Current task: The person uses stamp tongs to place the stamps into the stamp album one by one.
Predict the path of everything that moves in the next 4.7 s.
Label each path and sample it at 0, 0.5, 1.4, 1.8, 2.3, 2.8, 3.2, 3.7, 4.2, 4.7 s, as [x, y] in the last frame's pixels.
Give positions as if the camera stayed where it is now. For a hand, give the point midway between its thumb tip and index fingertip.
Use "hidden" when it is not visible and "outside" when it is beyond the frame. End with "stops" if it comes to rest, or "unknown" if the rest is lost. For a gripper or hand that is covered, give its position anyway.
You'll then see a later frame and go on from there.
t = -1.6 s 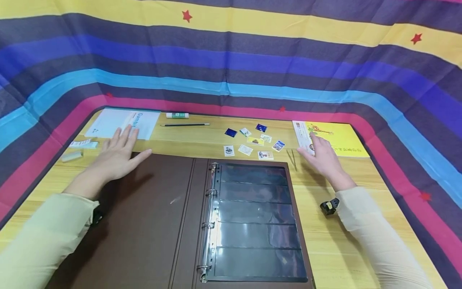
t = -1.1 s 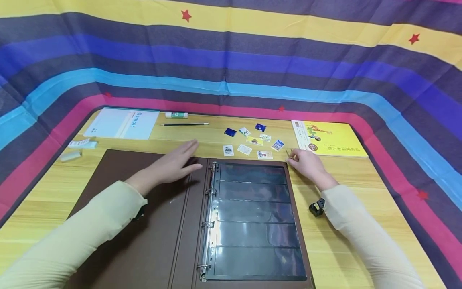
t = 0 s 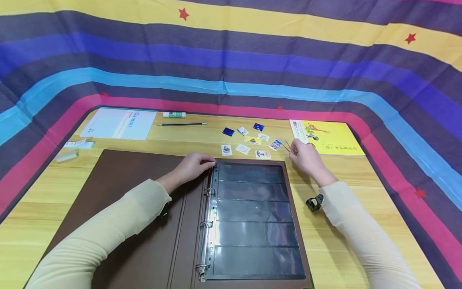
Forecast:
metal stamp tongs: [287, 147] [279, 148] [275, 152] [271, 148] [270, 150] [273, 151] [273, 151] [273, 152] [274, 152] [273, 144]
right hand: [292, 152] [282, 148] [278, 153] [274, 149] [274, 150] [278, 153] [277, 154] [278, 153] [277, 154] [278, 146]

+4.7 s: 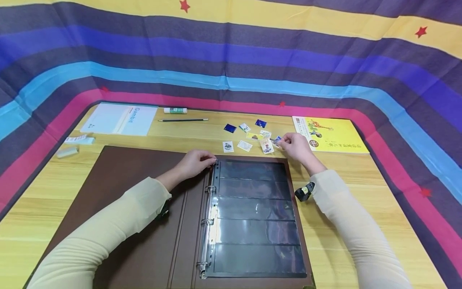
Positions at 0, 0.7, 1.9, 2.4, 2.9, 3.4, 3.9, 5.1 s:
metal stamp tongs: [275, 142] [249, 144] [244, 148] [244, 153] [245, 161] [246, 158] [246, 158] [251, 157]
white stamp with orange and dark figure: [266, 146] [239, 150] [234, 154] [235, 158] [237, 168] [239, 169] [239, 169] [242, 171]
left hand: [214, 161] [221, 163] stops
right hand: [280, 143] [253, 147] [248, 152] [248, 156] [250, 163] [249, 156] [250, 157] [254, 155]

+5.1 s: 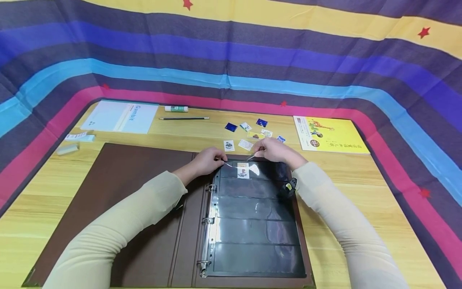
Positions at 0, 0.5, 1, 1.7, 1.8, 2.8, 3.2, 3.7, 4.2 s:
metal stamp tongs: [252, 157] [273, 138] [290, 138] [288, 141] [288, 141] [269, 143] [266, 157] [266, 160] [261, 144]
blue patterned stamp with white border: [282, 139] [282, 139] [282, 139] [279, 144] [279, 144] [259, 150] [257, 165] [257, 170] [258, 170]
right hand: [255, 155] [277, 138] [293, 141] [295, 144] [295, 143] [274, 144] [270, 157] [271, 159] [266, 145]

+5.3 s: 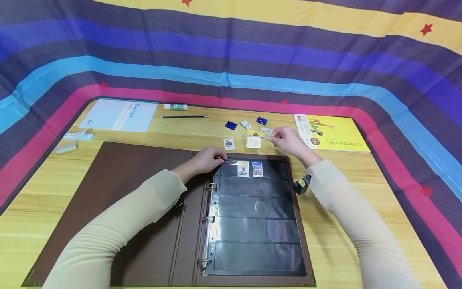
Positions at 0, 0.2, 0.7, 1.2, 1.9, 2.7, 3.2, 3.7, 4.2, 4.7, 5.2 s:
metal stamp tongs: [265, 138] [273, 146] [283, 151] [284, 152] [283, 157] [285, 158] [281, 157] [278, 159] [279, 161] [278, 129] [278, 131]
pale cream stamp: [253, 142] [261, 151] [270, 153] [270, 155] [270, 161] [274, 165] [273, 166] [274, 168] stops
right hand: [271, 140] [278, 148] [289, 153] [290, 154] [289, 157] [290, 157] [287, 156] [282, 157] [283, 158] [282, 130] [282, 131]

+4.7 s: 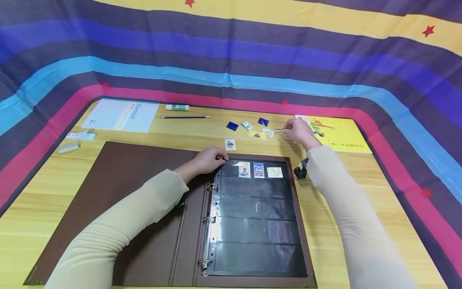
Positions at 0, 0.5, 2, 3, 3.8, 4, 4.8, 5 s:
metal stamp tongs: [279, 130] [279, 132] [285, 140] [281, 143] [284, 135] [283, 133] [258, 159] [255, 161]
white stamp with yellow-green drawing: [268, 132] [270, 132] [276, 139] [271, 143] [273, 139] [271, 138] [247, 165] [244, 169]
left hand: [225, 161] [225, 161] [225, 161] [225, 161] [225, 160] [225, 160] [226, 181] [226, 184]
right hand: [284, 131] [284, 132] [291, 142] [286, 146] [289, 136] [288, 135] [264, 161] [261, 164]

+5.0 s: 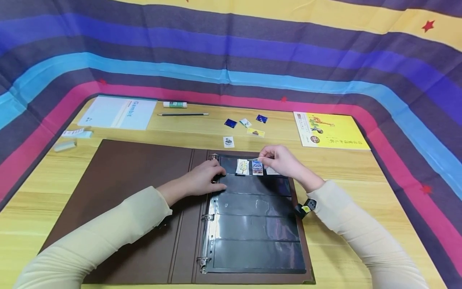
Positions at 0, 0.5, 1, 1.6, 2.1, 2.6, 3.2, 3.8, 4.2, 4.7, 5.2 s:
metal stamp tongs: [254, 159] [250, 159] [244, 170] [242, 173] [247, 137] [237, 136] [236, 136] [250, 131] [254, 151] [255, 162] [258, 174]
white stamp with yellow-green drawing: [243, 166] [239, 166] [233, 178] [232, 184] stops
white stamp with dark grey picture: [229, 142] [229, 142] [229, 142] [229, 142] [229, 142] [229, 142] [230, 144] [240, 141] [244, 160] [246, 171] [248, 182]
right hand: [260, 161] [255, 161] [248, 169] [247, 172] [251, 138] [240, 136] [240, 136] [255, 132] [260, 151] [261, 163] [265, 175]

